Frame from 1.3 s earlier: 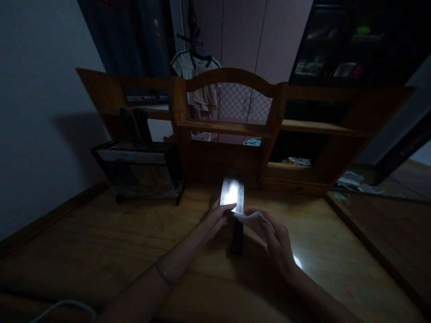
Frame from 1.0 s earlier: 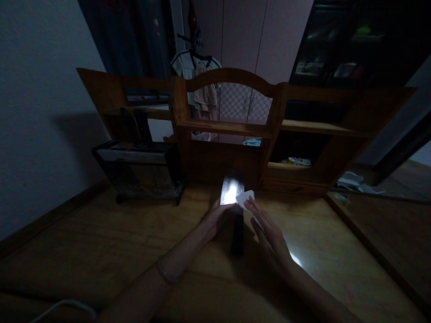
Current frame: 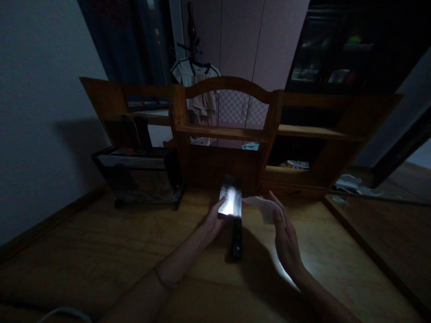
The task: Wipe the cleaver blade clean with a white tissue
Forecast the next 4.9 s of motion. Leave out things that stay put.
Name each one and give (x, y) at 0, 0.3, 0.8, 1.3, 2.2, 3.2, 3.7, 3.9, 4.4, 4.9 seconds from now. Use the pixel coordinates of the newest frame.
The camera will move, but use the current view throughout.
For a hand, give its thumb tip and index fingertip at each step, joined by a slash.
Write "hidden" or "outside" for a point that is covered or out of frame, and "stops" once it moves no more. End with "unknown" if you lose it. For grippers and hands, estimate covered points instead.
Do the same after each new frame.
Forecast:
white tissue: (263, 207) (231, 222) (230, 242) (255, 214) (253, 223) (258, 258) (233, 233) (230, 244) (243, 240) (230, 230)
right hand: (277, 211)/(272, 195) (241, 240)/(231, 222) (239, 255)/(224, 253) (270, 212)/(256, 210) (258, 228)/(248, 214) (261, 249)/(248, 254) (255, 258)/(227, 237) (252, 258)/(227, 249) (258, 241)/(239, 235) (250, 251)/(228, 235)

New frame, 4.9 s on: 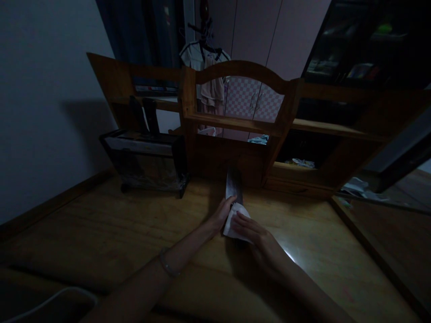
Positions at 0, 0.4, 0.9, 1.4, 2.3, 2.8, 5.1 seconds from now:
steel cleaver with black handle: (234, 195) (236, 200) (236, 198) (233, 199) (228, 188) (227, 194) (223, 190)
white tissue: (235, 222) (235, 236) (246, 259) (258, 213) (228, 220) (247, 237) (249, 231)
left hand: (236, 196)/(240, 196) (237, 195)/(243, 197) (241, 199)/(239, 194) (231, 189)/(240, 191) (231, 190)/(239, 188) (229, 188)/(237, 187) (233, 193)/(242, 189)
right hand: (254, 244)/(233, 226) (254, 255)/(232, 250) (259, 241)/(249, 253) (268, 215)/(261, 203) (243, 248)/(232, 225) (253, 228)/(241, 223) (257, 228)/(251, 229)

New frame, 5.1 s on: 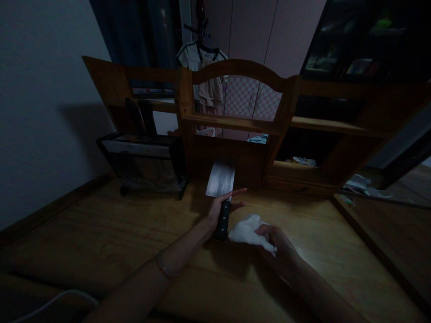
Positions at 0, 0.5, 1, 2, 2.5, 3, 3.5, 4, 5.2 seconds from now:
white tissue: (249, 232) (241, 230) (242, 260) (232, 218) (226, 229) (238, 212) (242, 231) hidden (242, 231)
left hand: (233, 193)/(242, 189) (236, 192)/(250, 194) (227, 189)/(243, 191) (233, 190)/(253, 196) (226, 187)/(244, 188) (231, 190)/(251, 197) (228, 188)/(250, 194) (229, 188)/(250, 194) (230, 188)/(249, 190)
right hand: (257, 229)/(252, 230) (250, 236)/(241, 215) (251, 240)/(244, 248) (247, 234)/(240, 214) (248, 243)/(237, 230) (252, 227)/(244, 211) (249, 232)/(238, 230) unknown

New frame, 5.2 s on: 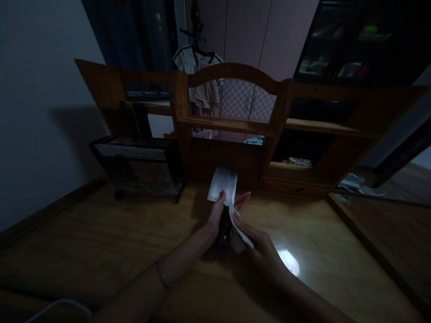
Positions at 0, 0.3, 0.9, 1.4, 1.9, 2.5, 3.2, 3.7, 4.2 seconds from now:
white tissue: (239, 233) (237, 248) (249, 226) (237, 253) (245, 226) (233, 252) (253, 211) (222, 237) (220, 266)
left hand: (228, 190)/(246, 192) (223, 189)/(240, 190) (228, 190)/(245, 191) (224, 189)/(240, 189) (232, 191)/(250, 195) (224, 188)/(240, 191) (227, 190)/(247, 198) (232, 190)/(252, 202) (231, 190)/(238, 203)
right hand: (241, 239)/(233, 215) (241, 245)/(225, 237) (257, 225)/(245, 214) (245, 248)/(235, 246) (256, 229)/(244, 213) (241, 246)/(227, 246) (262, 233)/(255, 212) (241, 261)/(224, 233) (244, 278)/(222, 268)

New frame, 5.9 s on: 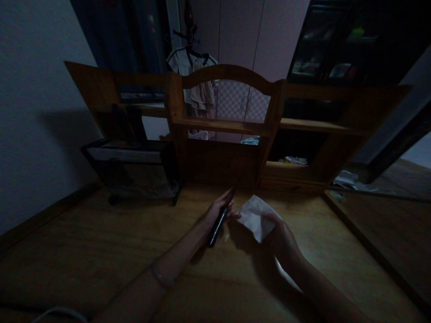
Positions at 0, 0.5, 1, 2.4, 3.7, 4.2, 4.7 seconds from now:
steel cleaver with black handle: (224, 211) (223, 212) (235, 199) (236, 196) (235, 196) (232, 198) (233, 200)
white tissue: (256, 218) (254, 219) (252, 221) (226, 227) (227, 225) (229, 249) (232, 226)
left hand: (234, 201)/(236, 191) (232, 199)/(235, 189) (231, 195)/(231, 188) (231, 194)/(230, 191) (232, 195)/(233, 189) (228, 195)/(229, 189) (228, 194)/(233, 196)
right hand: (262, 214)/(256, 212) (261, 215)/(255, 213) (260, 217)/(252, 212) (241, 251)/(225, 232) (240, 241)/(227, 224) (243, 243)/(228, 246) (251, 229)/(235, 226)

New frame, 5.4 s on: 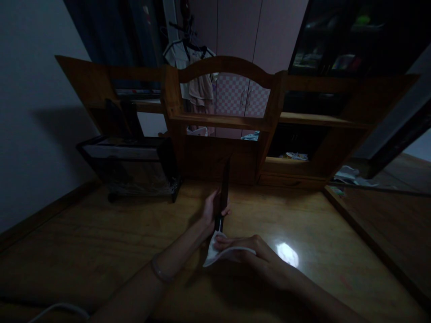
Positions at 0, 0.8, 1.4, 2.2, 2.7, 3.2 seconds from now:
steel cleaver with black handle: (224, 197) (222, 198) (220, 198) (216, 199) (211, 195) (209, 198)
white tissue: (218, 249) (219, 253) (225, 228) (248, 228) (217, 235) (246, 227)
left hand: (221, 188)/(226, 198) (222, 190)/(223, 200) (222, 187)/(224, 199) (231, 197)/(239, 190) (225, 193)/(234, 186) (221, 192)/(231, 183)
right hand: (237, 249)/(218, 252) (240, 250)/(225, 267) (245, 249)/(228, 231) (259, 222)/(248, 226) (233, 257)/(217, 237) (258, 217)/(248, 220)

